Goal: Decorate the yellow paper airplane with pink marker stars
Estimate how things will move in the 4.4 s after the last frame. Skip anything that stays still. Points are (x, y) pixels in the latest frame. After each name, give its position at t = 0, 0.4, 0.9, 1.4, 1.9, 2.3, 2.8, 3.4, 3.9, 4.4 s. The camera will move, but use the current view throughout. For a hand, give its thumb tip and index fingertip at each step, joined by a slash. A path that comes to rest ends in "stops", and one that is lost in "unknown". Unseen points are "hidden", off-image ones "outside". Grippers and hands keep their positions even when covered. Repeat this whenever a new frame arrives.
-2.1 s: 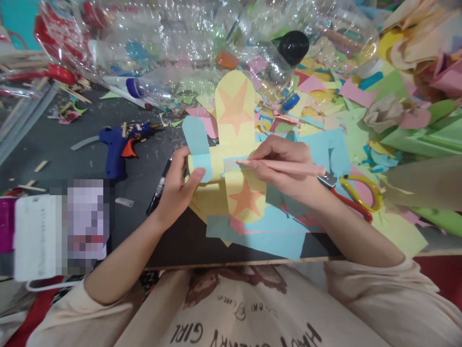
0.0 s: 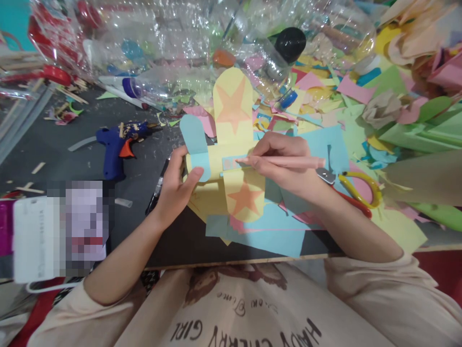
pink marker: (282, 162) (284, 162) (293, 154) (282, 160) (282, 163) (283, 159) (284, 156) stops
right hand: (244, 160)/(260, 170) (246, 163)/(263, 172) (251, 154)/(266, 165) (245, 158)/(257, 170) (245, 163)/(260, 173) (244, 158)/(258, 169) (247, 156)/(261, 165) (248, 159)/(264, 169) (245, 159)/(264, 169) (247, 155)/(263, 168)

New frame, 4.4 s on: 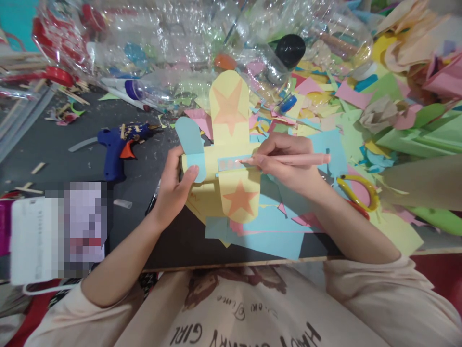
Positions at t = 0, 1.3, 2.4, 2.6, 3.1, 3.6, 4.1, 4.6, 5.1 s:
pink marker: (286, 160) (292, 160) (290, 157) (289, 159) (295, 156) (290, 157) (294, 153) (292, 157) (290, 157)

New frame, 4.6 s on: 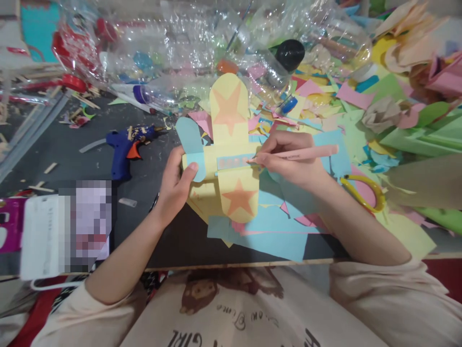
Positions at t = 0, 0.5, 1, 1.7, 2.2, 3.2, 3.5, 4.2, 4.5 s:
left hand: (196, 162)/(197, 150) (195, 162)/(195, 150) (195, 162)/(196, 149) (195, 162)/(196, 151) (187, 158)/(188, 149) stops

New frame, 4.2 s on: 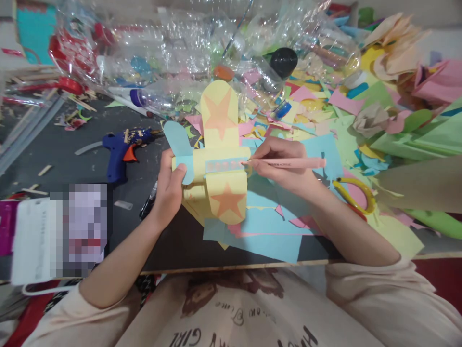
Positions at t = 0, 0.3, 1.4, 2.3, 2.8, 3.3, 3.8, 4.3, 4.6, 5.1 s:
yellow paper airplane with stars: (221, 161) (221, 161) (221, 161) (221, 162) (228, 163) (229, 156) (263, 162) (258, 150) (259, 144) (259, 149)
pink marker: (284, 163) (287, 163) (285, 163) (290, 161) (356, 135) (317, 140) (370, 121) (295, 153) (267, 174) (262, 181)
left hand: (184, 162)/(186, 153) (184, 162)/(186, 154) (184, 161)/(184, 154) (183, 162)/(184, 153) (192, 172)/(189, 154) (197, 172)/(187, 154) (233, 172)/(223, 150) (236, 176)/(225, 148) (235, 177)/(225, 150) (239, 178)/(227, 150)
right hand: (247, 163)/(258, 170) (249, 165)/(263, 173) (248, 162)/(260, 169) (251, 161)/(266, 170) (323, 122)/(282, 140) (277, 158)/(273, 138) (318, 130)/(306, 121) (259, 150)/(268, 158) (242, 171)/(249, 177) (241, 177)/(244, 185)

